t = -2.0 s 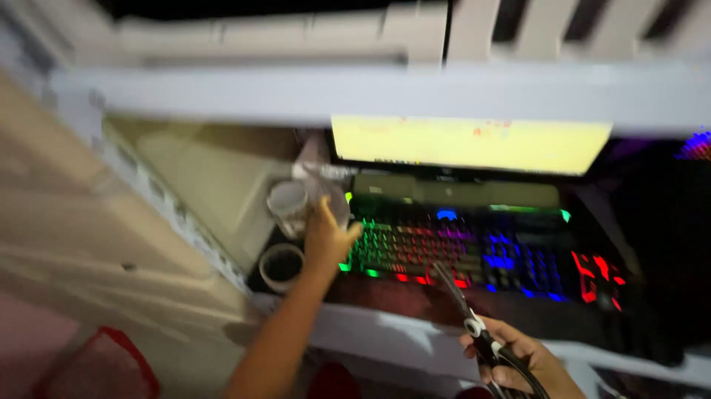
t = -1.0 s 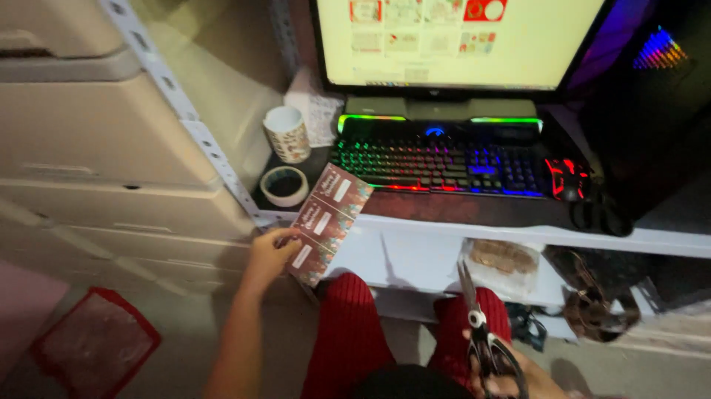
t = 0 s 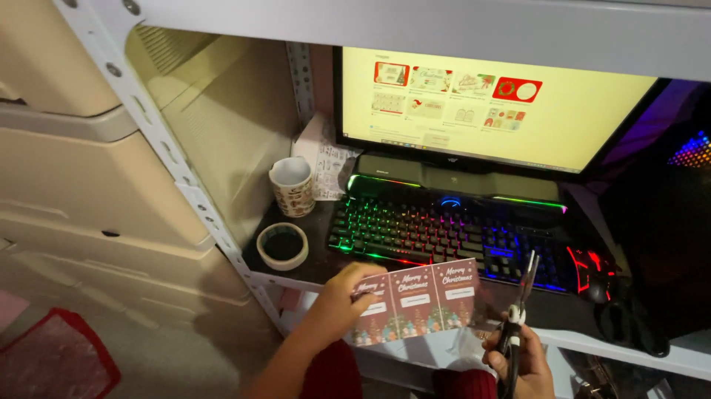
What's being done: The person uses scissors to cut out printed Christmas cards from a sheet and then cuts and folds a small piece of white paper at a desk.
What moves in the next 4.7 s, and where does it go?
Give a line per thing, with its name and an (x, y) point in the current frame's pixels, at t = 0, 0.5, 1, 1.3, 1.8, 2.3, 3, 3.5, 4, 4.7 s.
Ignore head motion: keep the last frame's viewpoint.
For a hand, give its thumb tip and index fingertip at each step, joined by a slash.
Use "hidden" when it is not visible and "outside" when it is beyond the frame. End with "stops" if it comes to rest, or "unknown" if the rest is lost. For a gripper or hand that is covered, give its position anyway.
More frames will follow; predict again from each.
black and white scissors: (514, 318) (488, 307) (488, 307) (479, 355) (438, 361) stops
strip of red Christmas cards: (413, 303) (420, 293) (419, 287) (421, 269) (451, 264) (450, 269) (448, 262) stops
left hand: (371, 297)/(383, 273) (373, 296)/(357, 270) (382, 303)/(388, 283) (384, 293)/(390, 269) (405, 299)/(407, 266) (406, 309)/(405, 270) stops
right hand: (492, 352)/(507, 318) (472, 337)/(481, 303) (475, 336)/(479, 303) outside/(464, 344) outside/(415, 354) outside/(413, 357) stops

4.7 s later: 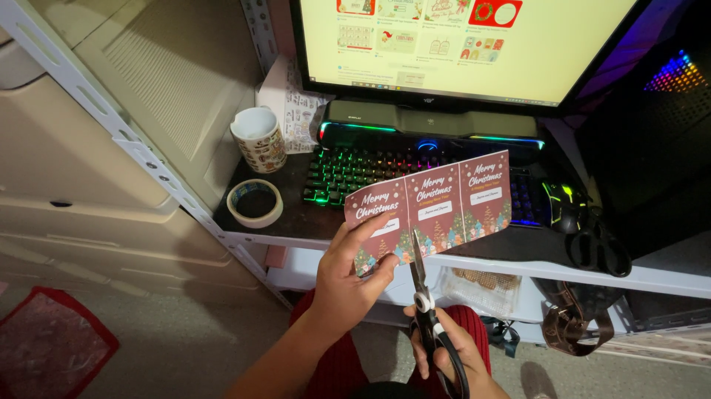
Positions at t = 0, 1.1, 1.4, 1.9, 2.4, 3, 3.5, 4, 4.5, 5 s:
black and white scissors: (423, 305) (424, 306) (424, 306) (423, 306) (422, 305) (413, 324) (420, 325) stops
strip of red Christmas cards: (433, 209) (432, 210) (431, 210) (396, 226) (399, 231) (389, 255) (407, 251) stops
left hand: (391, 258)/(387, 217) (392, 258)/(387, 217) (392, 259)/(387, 217) (392, 261)/(387, 221) (395, 265)/(390, 226) (363, 237)/(385, 226) (379, 251)/(405, 238) (377, 250)/(405, 235) (381, 255)/(408, 238) (384, 259)/(411, 241)
right hand: (437, 343)/(404, 306) (435, 343)/(404, 310) (434, 345)/(403, 311) (433, 346)/(402, 308) (431, 344)/(402, 308) (420, 367)/(400, 329) (432, 367)/(404, 326) stops

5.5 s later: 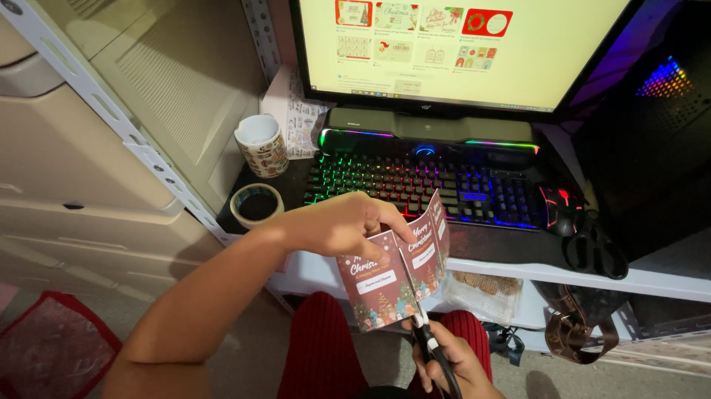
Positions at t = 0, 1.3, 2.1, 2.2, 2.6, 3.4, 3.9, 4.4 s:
black and white scissors: (422, 321) (425, 323) (424, 319) (423, 319) (423, 317) (479, 254) (474, 232) (457, 229)
strip of red Christmas cards: (408, 259) (418, 264) (421, 262) (420, 262) (423, 260) (375, 155) (375, 184) (375, 184)
single red Christmas card with white back: hidden hidden hidden hidden hidden (322, 197) (315, 196) (400, 268)
left hand: (384, 260)/(410, 243) (388, 265)/(414, 249) (388, 265)/(414, 250) (388, 265)/(413, 250) (387, 265)/(414, 249) (314, 173)/(345, 170) (322, 180)/(336, 156) (421, 252)/(435, 186)
right hand: (431, 359)/(404, 321) (424, 352)/(402, 317) (422, 346)/(399, 320) (420, 345)/(398, 319) (418, 343)/(400, 315) (496, 288)/(495, 254) (461, 268)/(479, 237) (422, 268)/(449, 234)

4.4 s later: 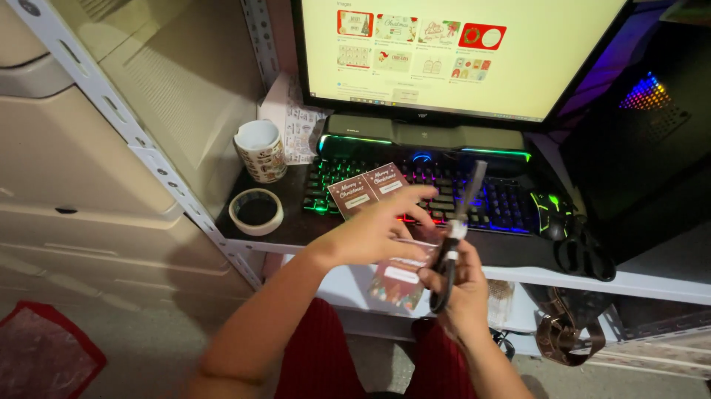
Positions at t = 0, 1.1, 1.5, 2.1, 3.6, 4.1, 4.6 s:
black and white scissors: (454, 236) (475, 240) (429, 302) (430, 304) (427, 310) stops
single red Christmas card with white back: (400, 275) (399, 262) (376, 234) (374, 240) (372, 245) stops
left hand: (421, 259)/(434, 193) (415, 279)/(415, 291) (398, 248)/(408, 250) (396, 262)/(373, 294) (398, 261)/(397, 246) stops
right hand: (420, 275)/(446, 240) (438, 274)/(460, 244) (447, 343)/(405, 305) (444, 347)/(410, 303) (441, 349)/(405, 311) (440, 348)/(405, 313) (435, 349)/(405, 316)

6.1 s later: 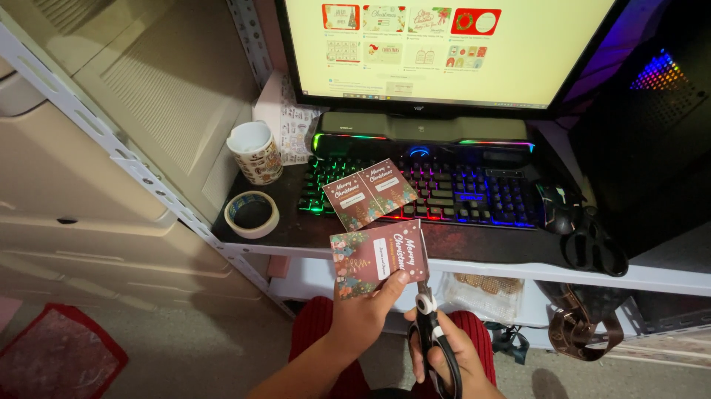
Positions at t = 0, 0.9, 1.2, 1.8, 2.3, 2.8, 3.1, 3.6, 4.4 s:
black and white scissors: (425, 307) (427, 304) (427, 300) (468, 240) (469, 244) (475, 246) stops
single red Christmas card with white back: (379, 258) (382, 265) (375, 261) (332, 266) (381, 244) (385, 249) stops
roll of white tape: (252, 214) (252, 214) (252, 214) (252, 214) (252, 214) (252, 214) (258, 215) (386, 305) (395, 313)
left hand: (401, 275)/(403, 267) (403, 280)/(400, 280) (396, 277)/(393, 271) (317, 270)/(324, 259) (377, 257)/(379, 255) (320, 246)/(332, 235) (271, 229)/(268, 235) (357, 284)/(371, 272) (387, 312)/(397, 290)
right hand: (433, 347)/(405, 311) (432, 339)/(404, 311) (430, 335)/(408, 306) (491, 266)/(478, 233) (472, 267)/(468, 248) (406, 274)/(405, 254) (422, 269)/(423, 256) (421, 303)/(411, 324) (427, 318)/(417, 327)

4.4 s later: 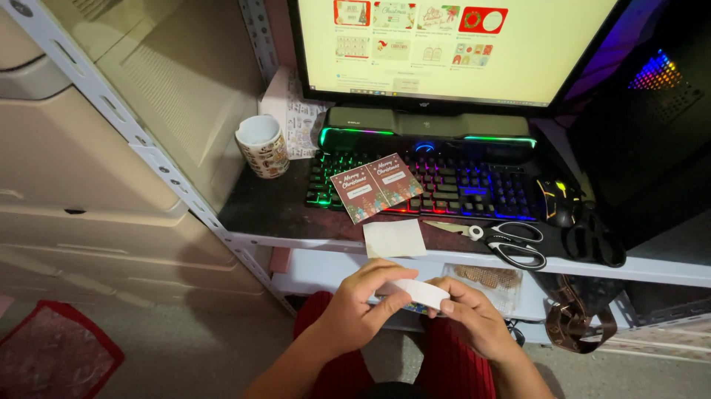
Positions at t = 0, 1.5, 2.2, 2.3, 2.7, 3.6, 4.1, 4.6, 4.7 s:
black and white scissors: (483, 235) (483, 235) (489, 243) (492, 244) (502, 250) (508, 288) (468, 325) (450, 333) (449, 335)
roll of white tape: (413, 296) (401, 320) (366, 330) (364, 330) (362, 327) (330, 296) (335, 302) (341, 305) (343, 305)
left hand: (406, 295)/(415, 274) (401, 310)/(406, 309) (364, 320)/(378, 308) (362, 320)/(375, 309) (359, 318)/(374, 301) (325, 296)/(321, 278) (334, 297)/(332, 288) (344, 302)/(345, 290) (346, 303)/(348, 287)
right hand: (442, 302)/(432, 312) (456, 287)/(450, 281) (526, 275)/(520, 244) (528, 278)/(523, 246) (545, 285)/(535, 255) (514, 326)/(516, 290) (476, 359)/(466, 319) (460, 373)/(448, 326) (460, 376)/(445, 327)

